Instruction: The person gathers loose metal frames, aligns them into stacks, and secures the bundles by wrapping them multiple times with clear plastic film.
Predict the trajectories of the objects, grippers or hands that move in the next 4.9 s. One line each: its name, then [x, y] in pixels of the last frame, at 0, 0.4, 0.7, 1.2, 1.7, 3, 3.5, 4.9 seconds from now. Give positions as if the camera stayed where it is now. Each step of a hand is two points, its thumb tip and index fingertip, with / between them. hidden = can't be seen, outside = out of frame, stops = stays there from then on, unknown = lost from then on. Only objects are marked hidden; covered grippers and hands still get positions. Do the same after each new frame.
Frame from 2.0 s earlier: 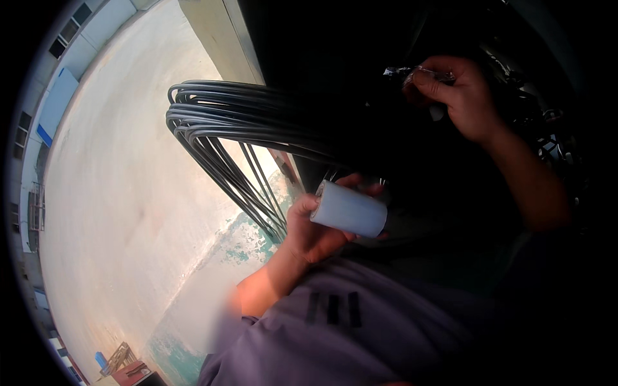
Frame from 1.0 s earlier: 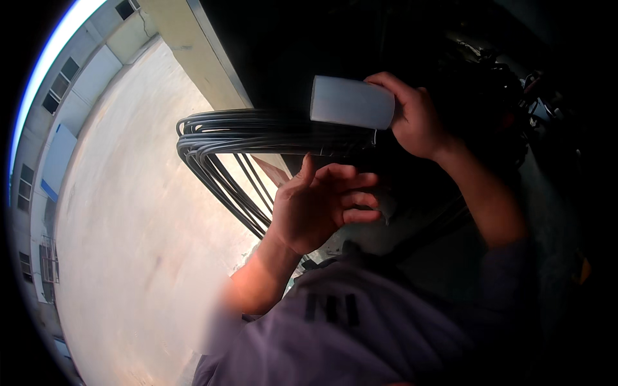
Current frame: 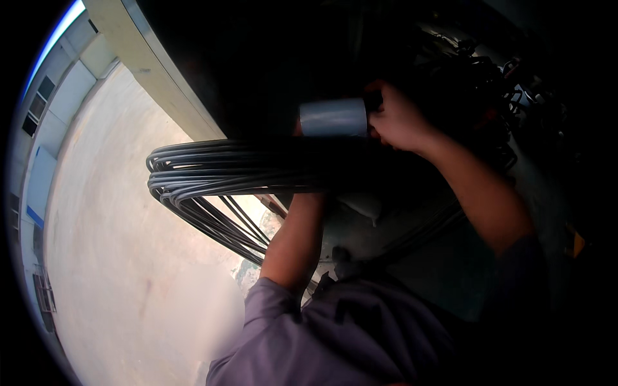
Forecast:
roll of clear plastic film: [333, 119] [340, 192] [339, 206] [338, 213] [337, 221] [363, 228] [386, 204] hidden
left hand: [299, 126]/[322, 111] [302, 161]/[327, 147] [304, 192]/[336, 175] [301, 202]/[335, 190] [305, 209]/[340, 198] [319, 198]/[374, 200] [338, 173]/[376, 207] [311, 135]/[330, 134]
right hand: [367, 116]/[362, 93] [369, 190]/[360, 133] [373, 184]/[361, 134] [379, 239]/[368, 229] [381, 235]/[389, 216] [381, 216]/[405, 192] [404, 206]/[399, 181] [361, 203]/[361, 205]

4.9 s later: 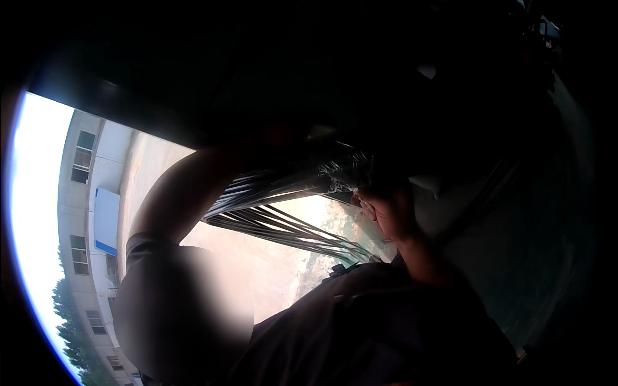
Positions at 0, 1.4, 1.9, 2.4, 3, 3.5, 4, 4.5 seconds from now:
roll of clear plastic film: hidden [379, 216] [358, 90] [338, 85] [366, 160] [386, 231] [335, 67] [351, 100]
left hand: [313, 130]/[333, 123] [353, 168]/[363, 122] [343, 157]/[359, 112] [318, 97]/[331, 88] [335, 126]/[338, 107] [344, 100]/[352, 100] [283, 60]/[341, 67] [340, 116]/[337, 99]
right hand: [358, 190]/[357, 193] [391, 243]/[397, 212] [400, 111]/[390, 95] [379, 69]/[384, 60] [365, 150]/[368, 137] [397, 247]/[405, 214] [355, 81]/[353, 62] [383, 166]/[394, 156]

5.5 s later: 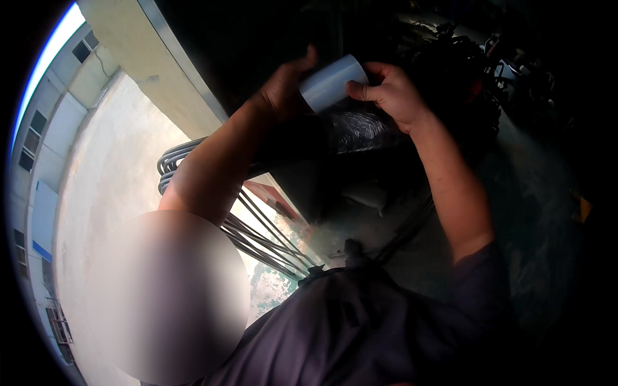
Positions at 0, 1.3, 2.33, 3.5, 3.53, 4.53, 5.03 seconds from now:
roll of clear plastic film: [333, 83] [303, 107] hidden [319, 110] [316, 112] [312, 102] [312, 95]
left hand: [314, 47]/[335, 75] [290, 41]/[324, 60] [307, 117]/[309, 116] [326, 122]/[307, 102] [328, 124]/[309, 109] [305, 52]/[326, 83] [321, 104]/[304, 82]
right hand: [346, 86]/[345, 77] [317, 134]/[314, 106] [323, 140]/[328, 128] [351, 163]/[359, 155] [343, 165]/[350, 155] [327, 126]/[332, 106] [387, 131]/[395, 127]

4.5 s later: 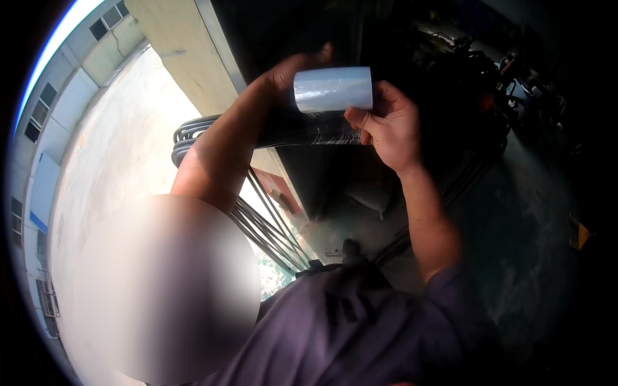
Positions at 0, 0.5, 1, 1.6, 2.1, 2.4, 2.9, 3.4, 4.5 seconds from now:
roll of clear plastic film: [333, 90] [331, 87] [354, 86] [394, 87] [364, 83] [357, 101] [377, 95] [405, 88] [403, 173]
left hand: [330, 44]/[346, 77] [339, 96]/[324, 74] [329, 106]/[327, 113] [357, 65]/[359, 76] [374, 86]/[359, 75] [361, 109]/[347, 109] [342, 107]/[343, 110] [367, 57]/[378, 83] [375, 101]/[364, 101]
right hand: [345, 113]/[351, 95] [400, 126]/[408, 123] [332, 136]/[338, 128] [401, 107]/[410, 99] [411, 105]/[419, 102] [364, 134]/[369, 126] [354, 148]/[355, 136] [421, 102]/[423, 95] [409, 186]/[415, 167]

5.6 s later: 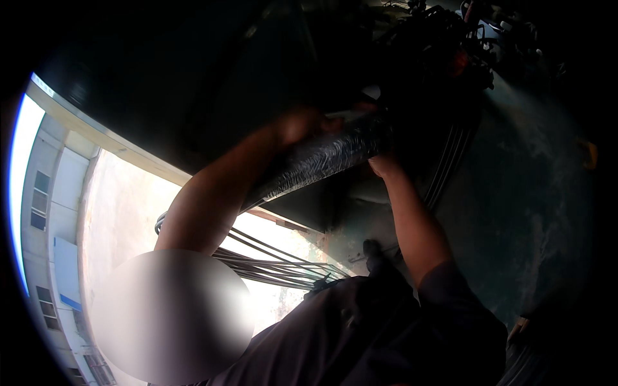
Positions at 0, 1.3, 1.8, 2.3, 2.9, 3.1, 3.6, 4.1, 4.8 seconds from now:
roll of clear plastic film: [344, 117] [394, 185] [330, 83] [328, 121] [390, 197] [379, 108] [318, 102] [318, 96] [320, 86]
left hand: [340, 124]/[335, 131] [339, 124]/[336, 122] [290, 70]/[325, 77] [329, 126]/[324, 120] [327, 121]/[330, 122] [322, 82]/[336, 96] [323, 97]/[316, 99] [320, 128]/[323, 126] [291, 65]/[323, 82]
right hand: [349, 137]/[355, 110] [410, 206]/[421, 182] [359, 90]/[356, 68] [353, 159]/[360, 148] [409, 201]/[405, 178] [409, 115]/[406, 89] [342, 79]/[350, 66] [345, 150]/[350, 139] [339, 86]/[336, 76]

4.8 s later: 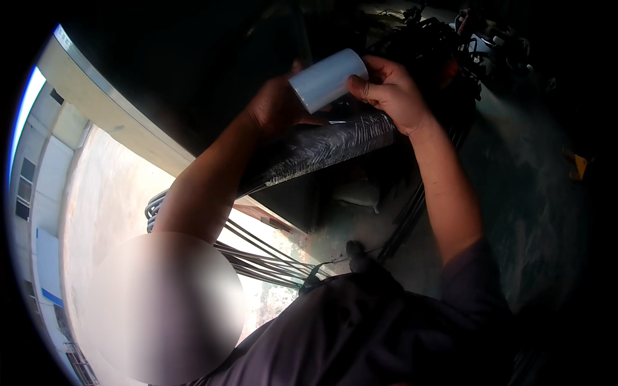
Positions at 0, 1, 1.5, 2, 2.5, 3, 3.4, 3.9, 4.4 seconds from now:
roll of clear plastic film: [328, 80] [333, 160] [334, 198] [332, 212] [418, 292] [486, 294] [527, 261] [530, 174] [502, 126]
left hand: [300, 59]/[326, 78] [308, 128]/[310, 127] [345, 141]/[340, 121] [348, 167]/[342, 120] [330, 137]/[324, 103] [467, 247]/[457, 230] [527, 240]/[526, 245] [524, 158]/[529, 165] [494, 123]/[496, 137]
right hand: [347, 81]/[343, 72] [325, 165]/[325, 147] [331, 197]/[330, 181] [326, 203]/[329, 194] [424, 280]/[427, 274] [495, 284]/[496, 280] [530, 256]/[535, 247] [529, 174]/[533, 166] [505, 128]/[501, 128]

